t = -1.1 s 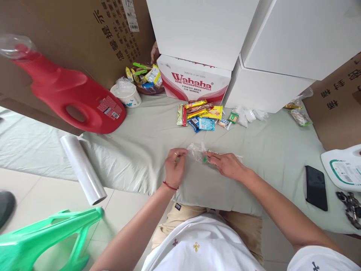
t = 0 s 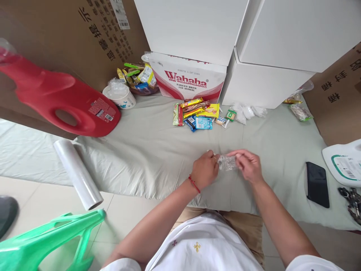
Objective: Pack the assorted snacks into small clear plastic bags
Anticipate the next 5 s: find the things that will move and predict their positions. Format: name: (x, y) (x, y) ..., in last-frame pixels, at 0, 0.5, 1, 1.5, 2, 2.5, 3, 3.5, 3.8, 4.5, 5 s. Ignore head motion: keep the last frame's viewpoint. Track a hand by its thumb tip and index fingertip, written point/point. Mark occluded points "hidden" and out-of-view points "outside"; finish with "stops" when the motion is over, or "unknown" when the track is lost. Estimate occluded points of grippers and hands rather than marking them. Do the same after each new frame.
clear plastic wrap bundle with green snack packets: (227, 162) (226, 162) (210, 157) (211, 162) (212, 166) (217, 165) (229, 169) (279, 145) (281, 138) (297, 107) (297, 107)
left hand: (215, 161)/(219, 161) (217, 162)/(216, 153) (212, 161)/(214, 157) (208, 152)/(205, 156) (209, 151)/(210, 156) (223, 163)/(221, 157) (222, 161)/(220, 160) (171, 171)/(171, 170) (162, 182)/(162, 181) (158, 183)/(157, 189) (145, 121)/(140, 115)
right hand: (228, 159)/(221, 159) (231, 158)/(234, 160) (212, 159)/(206, 157) (209, 188)/(205, 173) (212, 170)/(209, 155) (218, 166)/(216, 156) (235, 168)/(234, 162) (286, 146)/(294, 139) (274, 146)/(274, 141) (274, 120)/(274, 117) (238, 159)/(232, 156)

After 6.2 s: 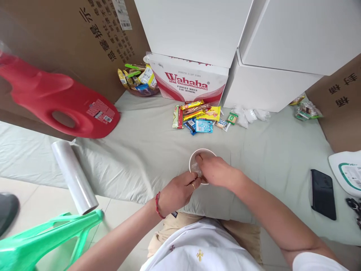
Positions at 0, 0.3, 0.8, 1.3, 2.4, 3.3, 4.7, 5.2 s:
white paper cup: (200, 164) (200, 165) (209, 166) (208, 168) (313, 94) stops
crumpled wad of clear plastic: (196, 166) (196, 165) (238, 139) (257, 107) (252, 109) stops
pink translucent plastic bowl: (142, 88) (142, 88) (142, 88) (142, 88) (142, 88) (139, 95) hidden (203, 73)
bunch of assorted snack packets: (138, 78) (138, 78) (138, 78) (138, 78) (138, 78) (133, 87) hidden (194, 116)
left hand: (194, 185)/(204, 183) (192, 183)/(200, 183) (194, 183)/(208, 178) (197, 185)/(207, 184) (171, 180)/(171, 180) (147, 106)/(145, 102) unknown
right hand: (202, 173)/(196, 160) (200, 174)/(199, 165) (235, 144)/(240, 129) (255, 117)/(267, 106) (282, 135)/(276, 134) (244, 189)/(241, 186) unknown

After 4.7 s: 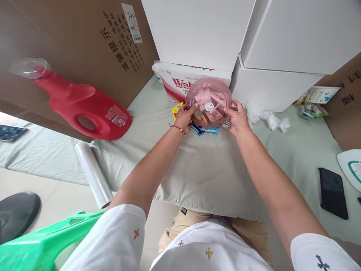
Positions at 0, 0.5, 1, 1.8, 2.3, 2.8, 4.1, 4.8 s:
pink translucent plastic bowl: hidden (209, 78) (291, 132) (315, 115) (312, 109) stops
clear plastic sheet: hidden hidden hidden hidden (247, 120) (248, 120) (234, 154) (229, 153)

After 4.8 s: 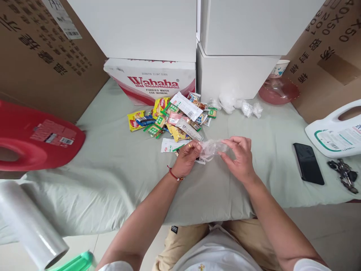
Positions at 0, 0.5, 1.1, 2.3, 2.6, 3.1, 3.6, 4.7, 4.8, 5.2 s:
clear plastic sheet: (211, 149) (212, 144) (218, 161) (214, 160) (233, 158) (221, 166) (229, 178) (223, 155) (226, 157) (226, 156)
left hand: (201, 147)/(199, 152) (195, 141)/(192, 144) (203, 150)/(205, 152) (207, 151)/(207, 167) (207, 152)/(207, 162) (201, 142)/(200, 155) (208, 154)/(199, 151) (195, 154)/(194, 161) (194, 157)/(191, 165) (191, 162)/(189, 158)
right hand: (219, 149)/(216, 145) (213, 182)/(210, 184) (222, 154)/(223, 156) (224, 149)/(225, 151) (262, 148)/(263, 150) (264, 160)/(260, 159) (231, 150)/(232, 155) (242, 140)/(244, 144) (244, 140)/(247, 143) (249, 143)/(250, 145)

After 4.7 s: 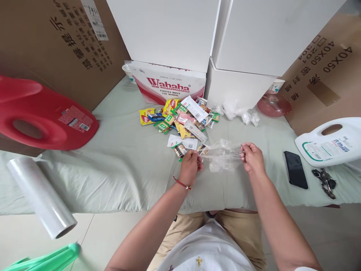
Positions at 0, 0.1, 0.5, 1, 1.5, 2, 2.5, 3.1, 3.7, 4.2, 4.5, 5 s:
clear plastic sheet: (222, 156) (224, 158) (226, 157) (233, 158) (233, 171) (234, 170) (236, 178) (234, 175) (229, 176) (229, 174) (230, 169) (229, 180)
left hand: (199, 151)/(198, 156) (198, 153)/(195, 160) (196, 156)/(194, 153) (223, 169)/(224, 173) (215, 182)/(222, 174) (212, 183)/(216, 162) (210, 205)/(220, 179) (226, 187)/(226, 183) (208, 164)/(220, 157) (199, 164)/(200, 168) (205, 155)/(198, 166) (211, 164)/(204, 156)
right hand: (241, 142)/(243, 146) (242, 143)/(245, 146) (246, 147)/(247, 149) (244, 148)/(245, 151) (242, 147)/(242, 151) (249, 148)/(250, 139) (220, 145)/(221, 148) (211, 143)/(207, 142) (208, 146)/(205, 141) (218, 142)/(216, 137) (216, 200)/(217, 187) (199, 221)/(190, 215)

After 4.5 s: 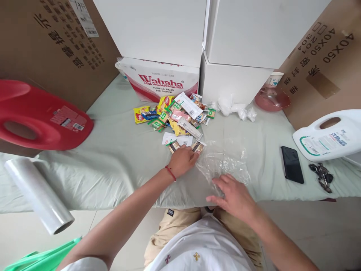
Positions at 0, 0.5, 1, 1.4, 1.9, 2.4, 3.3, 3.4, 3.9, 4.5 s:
clear plastic sheet: (224, 166) (223, 176) (220, 176) (220, 176) (220, 177) (215, 180) stops
long narrow white sachet: (190, 128) (190, 128) (190, 128) (190, 128) (190, 128) (196, 124) (209, 132) (210, 133) (210, 133) (189, 134)
flat white snack packet: (188, 105) (188, 105) (188, 105) (188, 105) (188, 105) (188, 105) (178, 116) (172, 139) (170, 137) (176, 135)
left hand: (199, 152)/(193, 162) (206, 160)/(199, 153) (203, 163)/(198, 150) (202, 161)/(198, 147) (204, 163)/(199, 149) (204, 163)/(199, 149) (201, 168)/(197, 153) stops
right hand: (209, 196)/(211, 183) (193, 217)/(183, 211) (237, 201)/(238, 194) (248, 198)/(249, 202) (220, 148)/(219, 149) (204, 131)/(205, 128) (182, 127)/(184, 115) (179, 145)/(178, 136) (178, 145)/(176, 135) (192, 142)/(190, 131)

